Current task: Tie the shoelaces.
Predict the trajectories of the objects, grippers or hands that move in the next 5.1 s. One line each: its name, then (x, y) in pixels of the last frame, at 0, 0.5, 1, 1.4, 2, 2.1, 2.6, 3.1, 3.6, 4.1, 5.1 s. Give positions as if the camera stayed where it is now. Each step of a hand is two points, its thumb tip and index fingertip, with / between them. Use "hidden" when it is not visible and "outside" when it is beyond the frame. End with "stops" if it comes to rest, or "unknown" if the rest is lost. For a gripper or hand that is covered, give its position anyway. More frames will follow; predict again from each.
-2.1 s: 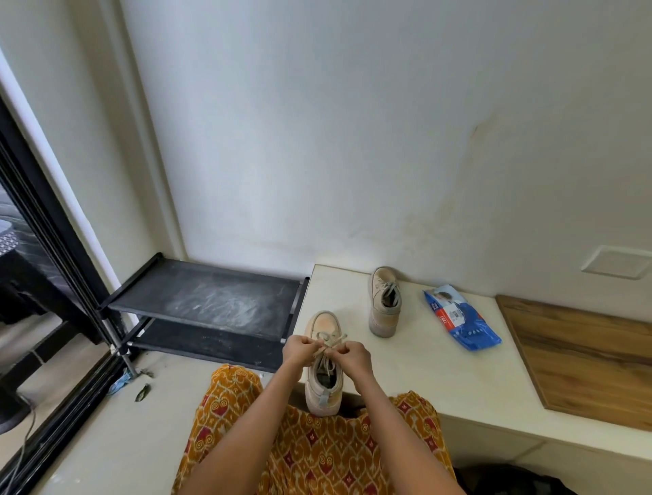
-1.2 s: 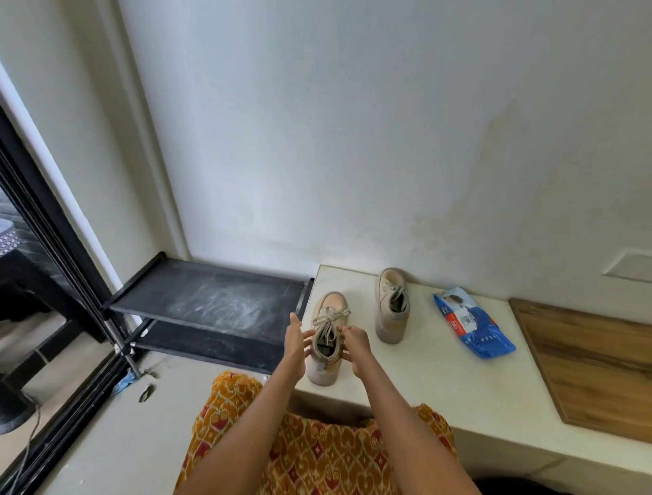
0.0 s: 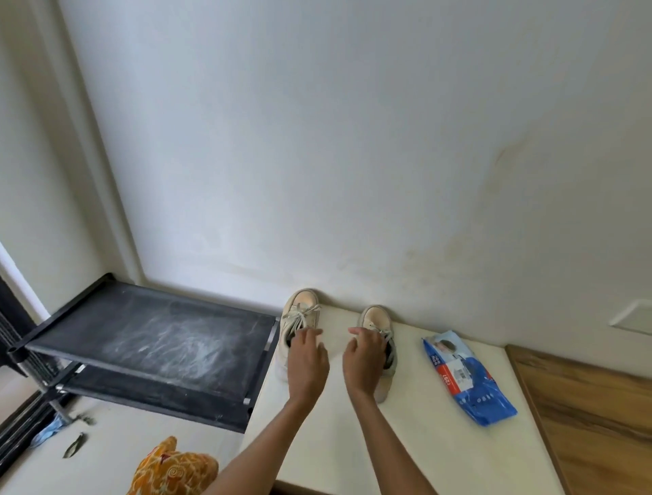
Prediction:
beige lace-up sneaker: (380, 350) (367, 365) (317, 441) (313, 460) (313, 459) (313, 457) (314, 461) (313, 455) (313, 458) (314, 459) (312, 484)
left hand: (319, 343)/(321, 332) (359, 346)/(355, 342) (301, 414)/(307, 427) (323, 431)/(325, 420) (317, 418)/(328, 421) (309, 430)/(321, 416) (312, 405)/(321, 414) (316, 441)/(321, 429) (319, 433)/(314, 438) (314, 439)/(319, 418) (319, 323)/(330, 312)
right hand: (356, 340)/(352, 330) (379, 368)/(381, 354) (329, 429)/(332, 429) (336, 410)/(333, 414) (323, 435)/(320, 436) (323, 435)/(320, 443) (331, 394)/(318, 381) (328, 448)/(341, 463) (394, 374)/(388, 403) (321, 427)/(330, 421) (346, 366)/(320, 380)

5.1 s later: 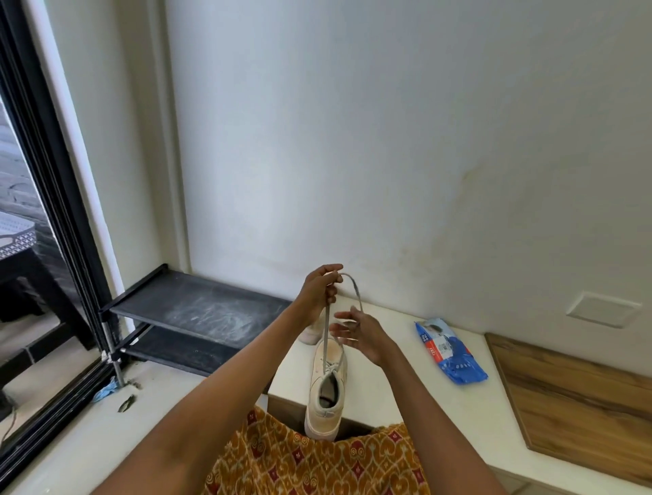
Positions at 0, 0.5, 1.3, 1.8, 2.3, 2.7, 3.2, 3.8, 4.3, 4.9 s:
left hand: (336, 276)/(343, 269) (346, 263)/(351, 257) (347, 257)/(356, 274) (348, 299)/(353, 306) (325, 299)/(330, 301) (276, 334)/(280, 334) (292, 368)/(288, 368) (326, 373)/(330, 370) (317, 364)/(316, 364) (325, 373)/(320, 376)
right hand: (352, 309)/(334, 318) (360, 262)/(350, 273) (352, 270)/(343, 287) (348, 301)/(350, 301) (359, 316)/(363, 317) (397, 373)/(395, 370) (381, 390)/(382, 389) (335, 375)/(336, 375) (347, 369)/(352, 374) (337, 360)/(338, 384)

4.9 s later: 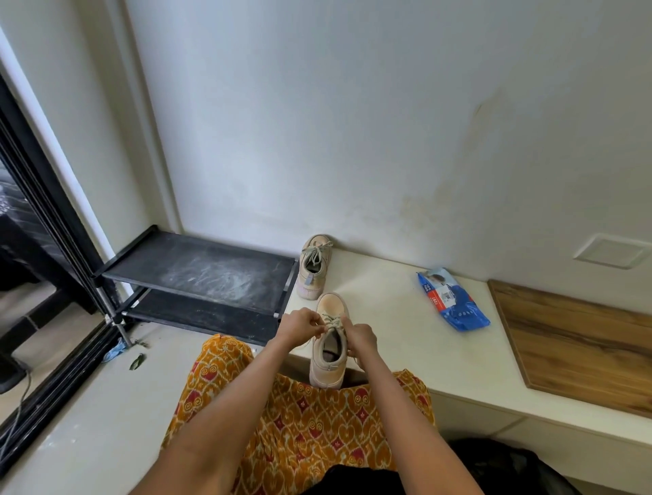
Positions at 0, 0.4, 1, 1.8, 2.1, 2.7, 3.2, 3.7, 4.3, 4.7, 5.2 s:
left hand: (327, 328)/(322, 330) (327, 324)/(321, 327) (336, 302)/(331, 313) (329, 322)/(332, 326) (331, 308)/(324, 314) (285, 294)/(291, 296) (331, 327)/(340, 320) (331, 328)/(328, 324) (332, 331)/(329, 324) (329, 321)/(328, 323) (331, 324)/(326, 328)
right hand: (339, 314)/(341, 337) (327, 314)/(324, 325) (326, 319)/(328, 325) (339, 321)/(336, 315) (339, 318)/(334, 315) (362, 326)/(355, 321) (384, 313)/(371, 298) (338, 326)/(340, 325) (359, 292)/(355, 309) (365, 282)/(367, 297) (336, 323)/(335, 323)

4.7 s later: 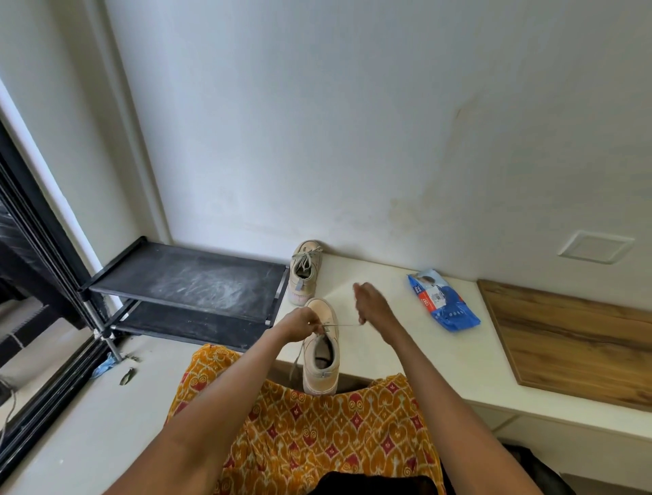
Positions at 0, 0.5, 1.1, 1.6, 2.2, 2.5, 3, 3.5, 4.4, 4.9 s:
right hand: (354, 285)/(356, 300) (327, 328)/(326, 327) (329, 331)/(331, 330) (373, 281)/(369, 292) (324, 330)/(320, 331) (324, 330)/(322, 328) (324, 327)/(326, 327) (328, 319)/(323, 326) (340, 317)/(342, 319) (331, 329)/(331, 333)

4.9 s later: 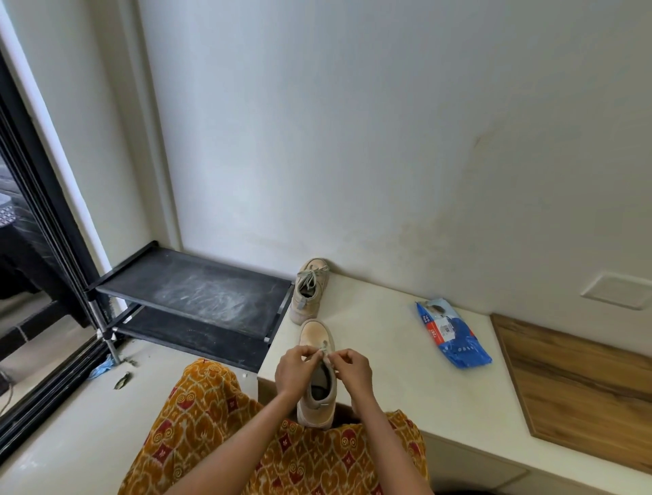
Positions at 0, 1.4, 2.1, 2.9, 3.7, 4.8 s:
left hand: (322, 350)/(320, 349) (324, 352)/(323, 350) (267, 295)/(282, 306) (322, 355)/(320, 351) (318, 353)/(319, 351) (314, 341)/(308, 335)

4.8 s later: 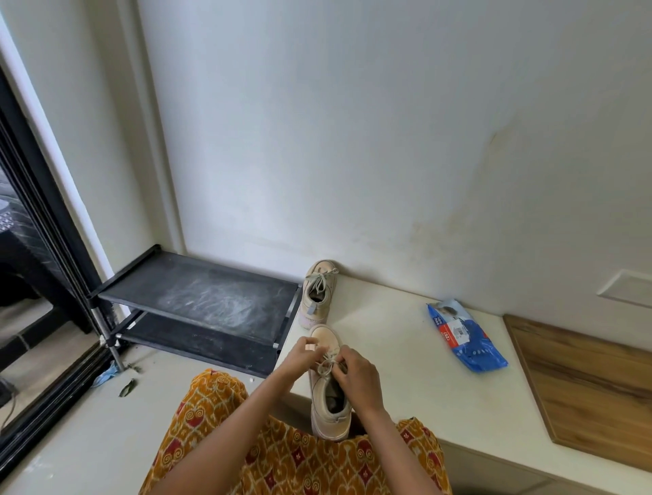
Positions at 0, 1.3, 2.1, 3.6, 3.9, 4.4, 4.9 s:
left hand: (327, 349)/(320, 342) (326, 343)/(325, 356) (334, 359)/(326, 368) (324, 362)/(323, 366) (317, 363)/(322, 369) (325, 352)/(327, 362) (333, 358)/(330, 363)
right hand: (334, 360)/(338, 362) (374, 351)/(364, 356) (346, 370)/(350, 379) (347, 360)/(350, 372) (351, 363)/(353, 375) (338, 359)/(346, 374) (336, 354)/(337, 371)

